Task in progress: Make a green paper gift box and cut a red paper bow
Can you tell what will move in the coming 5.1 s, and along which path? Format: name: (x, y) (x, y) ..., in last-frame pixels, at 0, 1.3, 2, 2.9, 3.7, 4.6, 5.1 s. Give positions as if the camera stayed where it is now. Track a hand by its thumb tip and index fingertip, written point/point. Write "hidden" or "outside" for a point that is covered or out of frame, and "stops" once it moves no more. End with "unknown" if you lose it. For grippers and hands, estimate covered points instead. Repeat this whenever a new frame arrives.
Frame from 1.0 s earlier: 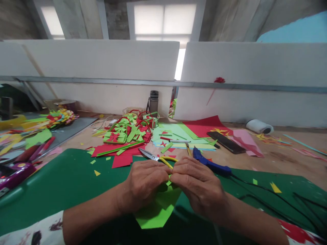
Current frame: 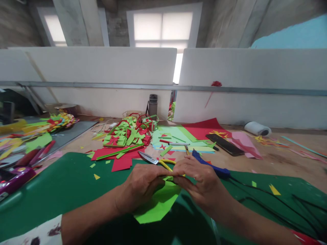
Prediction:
green paper box: (158, 201) (158, 193) (151, 179) (152, 182) (153, 183) (153, 184) (150, 186)
blue hot glue gun: (210, 165) (201, 169) (212, 148) (195, 182) (195, 182) (195, 184) (194, 184)
left hand: (163, 178)/(172, 174) (160, 173)/(163, 176) (152, 164)/(153, 166) (153, 167)/(154, 169) (154, 168)/(156, 170) (154, 169)/(155, 171) (155, 170)/(155, 172)
right hand: (174, 175)/(171, 181) (188, 156)/(187, 161) (213, 153)/(214, 159) (187, 188)/(184, 172) (191, 189)/(183, 171) (190, 191)/(183, 172) (192, 189)/(185, 172)

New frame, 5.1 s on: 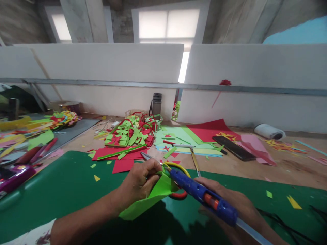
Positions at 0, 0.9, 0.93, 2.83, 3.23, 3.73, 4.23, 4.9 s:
green paper box: (153, 193) (153, 194) (153, 194) hidden (159, 210) (159, 214) (158, 220) (156, 228)
blue hot glue gun: (203, 195) (205, 196) (205, 195) (203, 164) (216, 172) stops
right hand: (200, 200)/(193, 180) (201, 203)/(195, 179) (201, 203)/(195, 179) (185, 171)/(177, 175) (175, 183)/(172, 192) (176, 184)/(177, 200) (178, 185)/(177, 197) (176, 192)/(180, 204)

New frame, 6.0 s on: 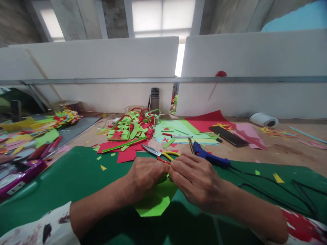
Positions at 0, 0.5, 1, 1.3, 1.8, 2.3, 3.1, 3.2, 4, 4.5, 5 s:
green paper box: (157, 197) (158, 196) (160, 196) (159, 195) (159, 196) (156, 197) (157, 193) (157, 193) (156, 195) (157, 188) (160, 173)
left hand: (165, 174)/(170, 173) (164, 172)/(170, 173) (167, 172)/(170, 173) (166, 172)/(169, 176) (165, 171)/(170, 173) (164, 175)/(168, 175) (166, 170)/(169, 172) (166, 171)/(169, 172) (166, 173)/(170, 173) (161, 167)/(168, 170) (160, 157)/(159, 155)
right hand: (174, 176)/(171, 180) (177, 172)/(171, 177) (177, 170)/(170, 175) (176, 171)/(173, 178) (178, 170)/(170, 177) (175, 170)/(169, 175) (177, 171)/(168, 174) (175, 172)/(168, 174) (175, 173)/(170, 177) (179, 167)/(168, 172) (175, 170)/(172, 173)

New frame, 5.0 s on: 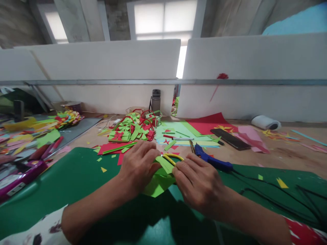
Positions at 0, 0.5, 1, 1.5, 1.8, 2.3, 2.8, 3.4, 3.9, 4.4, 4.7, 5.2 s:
green paper box: (160, 177) (157, 152) (166, 157) (167, 158) (163, 162) (159, 172) (155, 180) (156, 177) (162, 178) stops
long green paper strip: (121, 148) (121, 148) (121, 148) (121, 148) (121, 148) (121, 148) (121, 148) (124, 146) (151, 168) (158, 179) (159, 170) (167, 172)
left hand: (161, 160)/(159, 158) (164, 165)/(156, 175) (151, 163)/(152, 167) (154, 163)/(154, 160) (154, 168)/(152, 143) (155, 164)/(156, 153) (147, 154)/(148, 155) (137, 143)/(136, 144) (163, 153)/(162, 158) (167, 165)/(169, 169) (167, 172)/(167, 172) (174, 176)/(173, 185)
right hand: (176, 174)/(173, 177) (174, 186)/(165, 177) (175, 167)/(168, 165) (174, 164)/(174, 174) (173, 167)/(170, 174) (169, 174)/(169, 183) (166, 182)/(165, 192) (165, 180)/(163, 183) (169, 166)/(166, 166) (175, 156)/(175, 161) (177, 153)/(176, 159) (171, 162)/(171, 169)

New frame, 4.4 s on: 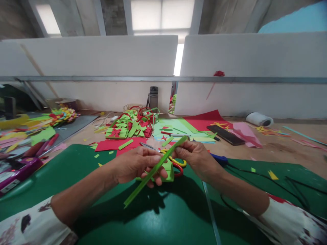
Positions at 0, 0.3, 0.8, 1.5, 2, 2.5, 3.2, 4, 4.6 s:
green paper box: (161, 171) (161, 171) (161, 171) (161, 171) (158, 168) (163, 159) (157, 151) (157, 162) (155, 165)
long green paper strip: (156, 169) (157, 161) (165, 163) (186, 146) (208, 136) (217, 135) (198, 149) (199, 157) (203, 164)
left hand: (165, 158)/(167, 162) (165, 164)/(165, 165) (172, 168)/(171, 177) (171, 167)/(172, 177) (162, 162)/(161, 153) (164, 171)/(160, 170) (159, 162)/(160, 165) (151, 158)/(161, 156) (152, 159)/(160, 164)
right hand: (173, 150)/(173, 154) (174, 146)/(174, 153) (168, 156)/(169, 162) (167, 158)/(166, 161) (184, 139)/(185, 149) (188, 139)/(189, 148) (173, 167)/(171, 175) (170, 172)/(165, 175) (169, 175)/(164, 181)

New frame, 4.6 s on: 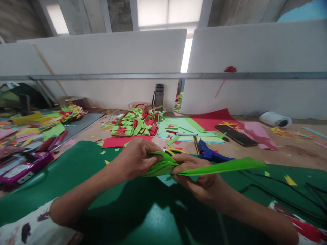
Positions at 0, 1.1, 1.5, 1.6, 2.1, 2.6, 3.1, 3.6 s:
green paper box: (161, 165) (173, 176) (173, 174) (173, 176) (174, 186) (167, 185) (167, 171) (162, 170)
blue hot glue gun: (214, 154) (214, 154) (214, 154) (214, 154) (214, 154) (209, 147) (210, 153) (220, 135)
long green paper strip: (217, 168) (206, 122) (210, 118) (207, 118) (183, 139) (173, 147) (173, 140) (169, 140)
left hand: (158, 158)/(166, 164) (176, 155)/(174, 160) (174, 158)/(172, 162) (173, 159)/(172, 163) (175, 164)/(173, 171) (174, 162)/(167, 172) (168, 154)/(165, 162) (162, 150)/(165, 159)
right hand: (176, 175)/(170, 181) (187, 131)/(187, 137) (184, 129)/(185, 134) (184, 130)/(184, 135) (175, 148)/(177, 151) (206, 156)/(203, 153) (220, 159)/(210, 145) (213, 142)/(217, 147)

